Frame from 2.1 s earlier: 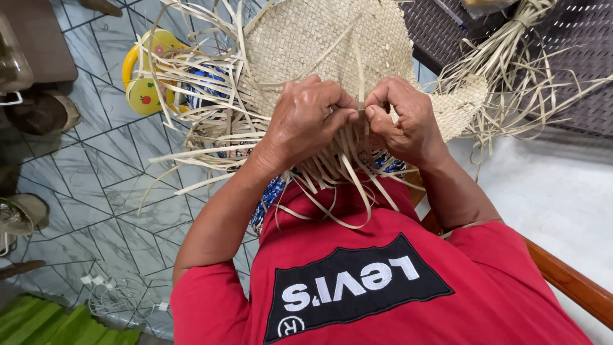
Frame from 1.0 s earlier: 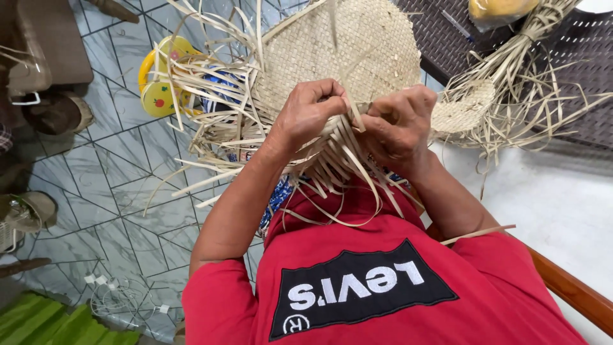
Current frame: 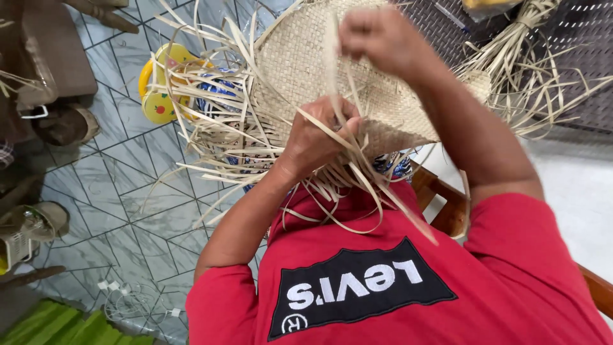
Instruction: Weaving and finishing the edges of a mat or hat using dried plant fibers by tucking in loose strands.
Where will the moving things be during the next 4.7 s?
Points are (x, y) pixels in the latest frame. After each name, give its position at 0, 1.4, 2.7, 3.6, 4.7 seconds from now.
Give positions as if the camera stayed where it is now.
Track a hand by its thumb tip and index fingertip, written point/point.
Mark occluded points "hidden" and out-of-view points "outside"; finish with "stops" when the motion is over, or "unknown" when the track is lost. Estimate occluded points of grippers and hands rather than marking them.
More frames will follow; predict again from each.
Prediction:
left hand: (357, 119)/(349, 126) (328, 119)/(322, 123) (339, 114)/(336, 103) (340, 113)/(337, 111) (338, 108)/(337, 110)
right hand: (337, 36)/(344, 42) (344, 115)/(350, 114) (367, 114)/(369, 110) (361, 111)/(359, 108) (367, 111)/(364, 106)

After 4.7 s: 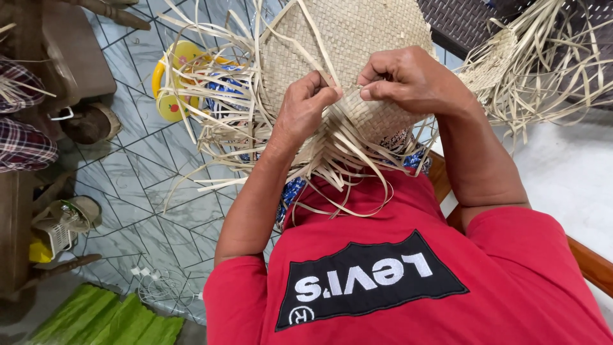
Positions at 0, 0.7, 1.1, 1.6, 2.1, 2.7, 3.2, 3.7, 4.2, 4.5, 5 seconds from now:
left hand: (336, 94)/(336, 96) (335, 105)/(330, 105) (333, 111)/(319, 113) (328, 108)/(324, 109) (327, 108)/(320, 113) (323, 105)/(326, 108) (328, 113)/(323, 109) (331, 115)/(323, 115) (331, 119)/(323, 122) (327, 117)/(321, 121) (326, 121)/(318, 122)
right hand: (368, 96)/(365, 91) (347, 106)/(364, 94) (341, 108)/(368, 102) (370, 104)/(373, 90) (368, 98)/(369, 90) (367, 98)/(367, 90) (370, 96)/(369, 91) (356, 104)/(364, 96) (354, 107)/(362, 103) (359, 106)/(364, 94) (379, 104)/(377, 87)

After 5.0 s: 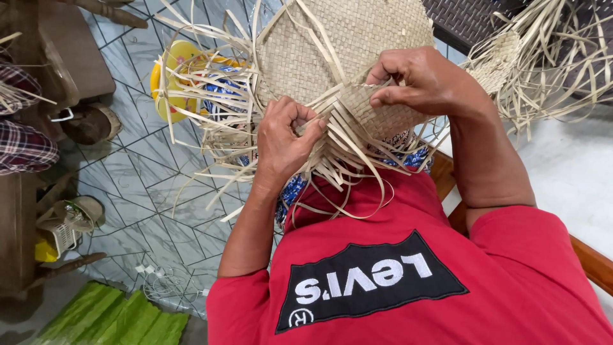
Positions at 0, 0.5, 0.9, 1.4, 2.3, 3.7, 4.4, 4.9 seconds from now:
woven straw mat with loose strands: (337, 62) (336, 60) (332, 60) (332, 60) (331, 57) (343, 48) (349, 38) (324, 41)
left hand: (322, 124)/(314, 125) (321, 125)/(311, 128) (330, 95)/(330, 97) (334, 103)/(335, 103) (335, 91)/(336, 97) (345, 90)/(334, 89) (349, 79)/(335, 93) (354, 99)/(346, 78)
right hand: (375, 105)/(374, 88) (361, 105)/(363, 97) (360, 109)/(366, 97) (357, 105)/(361, 95) (355, 97)/(361, 94) (344, 91)/(347, 87) (345, 82)/(351, 84) (351, 88)/(355, 93)

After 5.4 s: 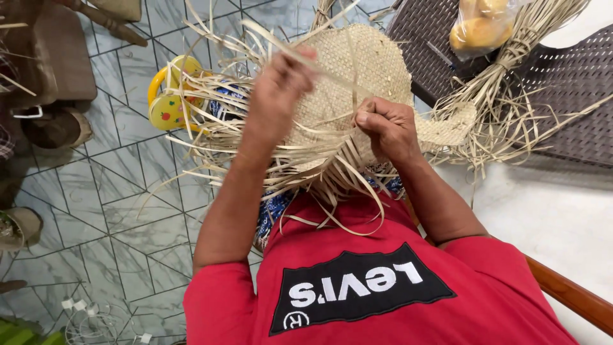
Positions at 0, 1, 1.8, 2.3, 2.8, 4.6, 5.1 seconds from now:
woven straw mat with loose strands: (337, 91) (326, 98) (332, 98) (333, 96) (335, 91) outside outside
left hand: (321, 79)/(318, 70) (358, 127)/(352, 128) (353, 129)/(345, 137) (353, 127)/(346, 133) (343, 115)/(339, 119) (288, 93)/(288, 85) (324, 40)/(321, 14)
right hand: (359, 115)/(361, 124) (374, 87)/(370, 93) (497, 32)/(485, 32) (488, 35)/(476, 39) (484, 43)/(472, 43) outside outside

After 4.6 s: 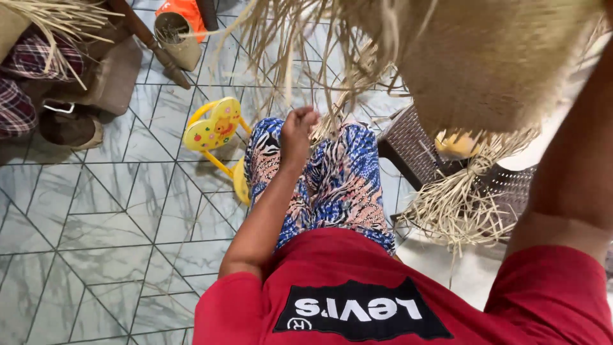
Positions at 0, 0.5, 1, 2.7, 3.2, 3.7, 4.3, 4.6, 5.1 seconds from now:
woven straw mat with loose strands: (479, 58) (451, 81) (422, 83) (434, 79) hidden hidden (362, 119) (358, 122) (352, 128)
left hand: (313, 114)/(312, 110) (349, 85)/(349, 68) (331, 97)/(326, 85) (327, 96)/(328, 77) (344, 93)/(331, 86) (358, 120)/(356, 115) (334, 222)/(341, 207) (352, 183)/(327, 133) (297, 128)/(278, 99)
right hand: (606, 18)/outside (584, 77)/(563, 52) (518, 88)/(524, 81) (570, 54)/(589, 45) unknown

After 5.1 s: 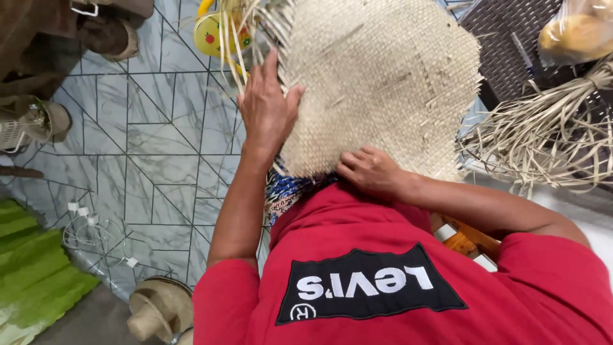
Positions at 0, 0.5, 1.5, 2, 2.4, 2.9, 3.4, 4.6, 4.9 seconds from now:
woven straw mat with loose strands: (369, 86) (348, 93) (350, 73) (351, 58) (352, 89) (352, 112) (364, 110) (367, 101) (362, 105)
left hand: (299, 89)/(272, 52) (277, 145)/(247, 115) unknown
right hand: (346, 172)/(343, 165) (315, 186)/(291, 167) unknown

